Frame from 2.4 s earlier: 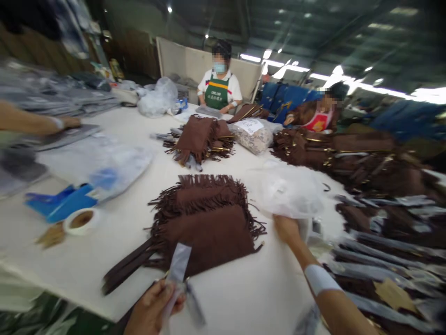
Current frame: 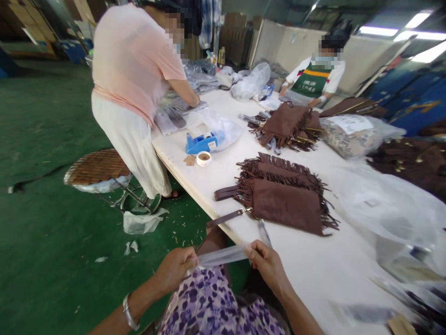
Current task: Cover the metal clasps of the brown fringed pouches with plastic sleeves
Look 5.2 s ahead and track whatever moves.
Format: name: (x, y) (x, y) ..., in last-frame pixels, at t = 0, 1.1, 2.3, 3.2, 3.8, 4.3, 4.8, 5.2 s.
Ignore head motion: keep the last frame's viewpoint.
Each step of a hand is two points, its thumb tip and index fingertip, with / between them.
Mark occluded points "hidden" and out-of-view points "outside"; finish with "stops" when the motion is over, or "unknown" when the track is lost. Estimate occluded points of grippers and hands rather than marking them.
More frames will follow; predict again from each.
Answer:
long clear plastic sleeve: (222, 256) (222, 249) (208, 254) (192, 246) (182, 248) (194, 234) (199, 231) (200, 229)
left hand: (198, 257)/(194, 267) (196, 249)/(190, 259) (182, 237)/(175, 252) (191, 233)/(189, 217) (193, 233)/(192, 242) (197, 233)/(194, 240) (203, 224)/(202, 235) (203, 224)/(201, 236)
right hand: (249, 247)/(254, 259) (258, 238)/(262, 254) (235, 255)/(235, 253) (196, 241)/(197, 250) (223, 223)/(219, 212) (218, 225)/(220, 223) (222, 226)/(217, 216) (222, 220)/(218, 216)

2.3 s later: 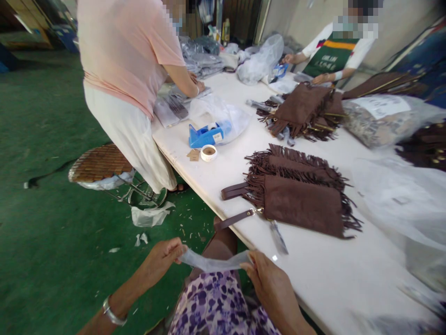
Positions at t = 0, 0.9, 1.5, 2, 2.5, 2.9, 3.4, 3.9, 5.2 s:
long clear plastic sleeve: (215, 263) (196, 261) (186, 257) (199, 240) (205, 236) (206, 235) (206, 235) (207, 233) (215, 234)
left hand: (186, 246)/(179, 261) (194, 251)/(192, 228) (198, 241)/(197, 250) (203, 239)/(200, 246) (209, 230)/(208, 241) (208, 230)/(207, 242) (210, 230)/(208, 242) (211, 228)/(209, 242) (225, 235)/(225, 238)
right hand: (245, 264)/(245, 261) (202, 252)/(203, 261) (231, 229)/(226, 217) (225, 231)/(227, 228) (229, 232)/(224, 221) (229, 226)/(225, 221) (231, 226)/(225, 222) (231, 226)/(225, 222) (235, 231)/(232, 230)

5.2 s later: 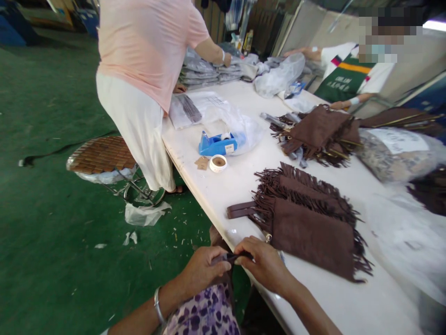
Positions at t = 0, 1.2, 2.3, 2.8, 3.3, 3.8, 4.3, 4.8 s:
brown fringed pouch: (312, 238) (314, 238) (304, 249) (306, 250) (305, 249) (305, 252) (305, 252) (308, 253)
long clear plastic sleeve: (220, 261) hidden (224, 292) (224, 288) (230, 281) (247, 282) (235, 301) (238, 309)
left hand: (231, 265)/(230, 267) (250, 280)/(251, 267) (229, 288)/(222, 299) (232, 299)/(225, 300) (229, 287)/(228, 290) (249, 290)/(248, 291) (255, 294)/(251, 299) (265, 294)/(261, 298)
right hand: (242, 260)/(238, 259) (248, 271)/(247, 272) (256, 273)/(251, 265) (258, 271)/(254, 270) (260, 274)/(256, 274) (258, 275)/(259, 279) (270, 287)/(263, 277) (275, 293)/(267, 274)

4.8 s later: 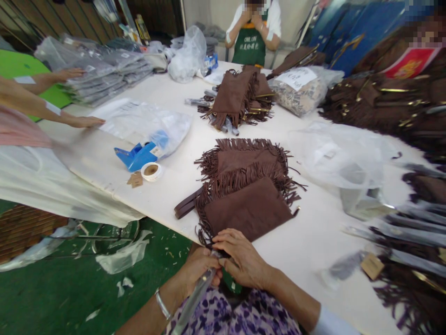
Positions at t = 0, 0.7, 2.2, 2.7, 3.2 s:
brown fringed pouch: (247, 210) (247, 213) (241, 221) (244, 222) (248, 222)
long clear plastic sleeve: (195, 298) (192, 308) hidden hidden (214, 282)
left hand: (223, 266)/(222, 271) (212, 266)/(215, 271) unknown
right hand: (224, 262)/(214, 251) (218, 255)/(214, 256) (209, 259)/(205, 255) unknown

